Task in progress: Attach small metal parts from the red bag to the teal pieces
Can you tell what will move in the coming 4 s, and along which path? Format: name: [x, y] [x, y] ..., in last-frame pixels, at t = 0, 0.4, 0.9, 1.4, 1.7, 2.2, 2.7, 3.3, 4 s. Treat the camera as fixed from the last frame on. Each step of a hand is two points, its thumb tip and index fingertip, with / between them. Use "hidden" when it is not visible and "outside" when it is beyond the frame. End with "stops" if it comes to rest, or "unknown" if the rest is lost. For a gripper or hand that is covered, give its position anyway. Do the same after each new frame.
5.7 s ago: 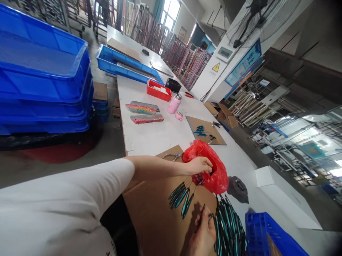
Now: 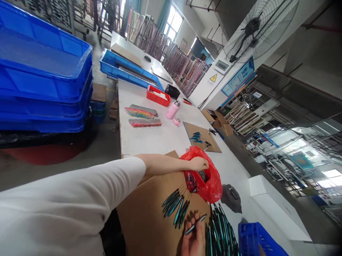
teal fishing lure body: [195, 225] [187, 211] stops
left hand: [212, 167]/[209, 171] [193, 196]/[190, 196] [191, 195]/[188, 197] [191, 195]/[188, 197] [191, 196]/[188, 197] [191, 195]/[187, 197] [191, 194]/[187, 197] [190, 191]/[187, 196] [190, 191]/[186, 196]
right hand: [200, 222]/[201, 217] [188, 213]/[189, 208] [185, 213]/[188, 206] stops

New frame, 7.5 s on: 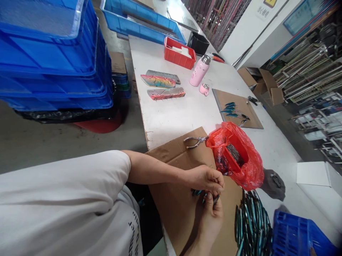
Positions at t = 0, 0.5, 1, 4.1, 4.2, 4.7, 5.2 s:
teal fishing lure body: hidden [214, 199] [222, 198] [209, 199] [209, 199] hidden hidden
left hand: [226, 193]/[221, 190] [220, 194]/[218, 193] [219, 181]/[221, 182] [246, 169]/[243, 168] [236, 174]/[232, 173] [226, 183]/[224, 182] [224, 182]/[223, 181]

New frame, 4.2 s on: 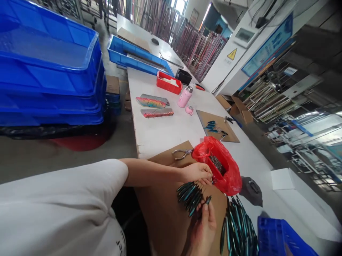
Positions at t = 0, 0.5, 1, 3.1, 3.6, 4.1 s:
teal fishing lure body: [207, 203] [203, 200] [204, 201] [203, 213] stops
left hand: [215, 177]/[212, 177] [208, 185]/[207, 186] [207, 186]/[206, 185] [222, 170]/[221, 171] unknown

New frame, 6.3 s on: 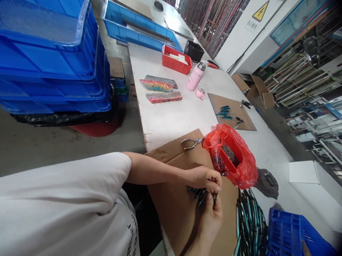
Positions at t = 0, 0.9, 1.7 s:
teal fishing lure body: [214, 197] [214, 197] [226, 208]
left hand: [222, 192]/[218, 190] [220, 192]/[217, 189] [217, 179]/[219, 179]
right hand: [209, 197]/[211, 189] [208, 196]/[211, 190] [219, 202]/[228, 200]

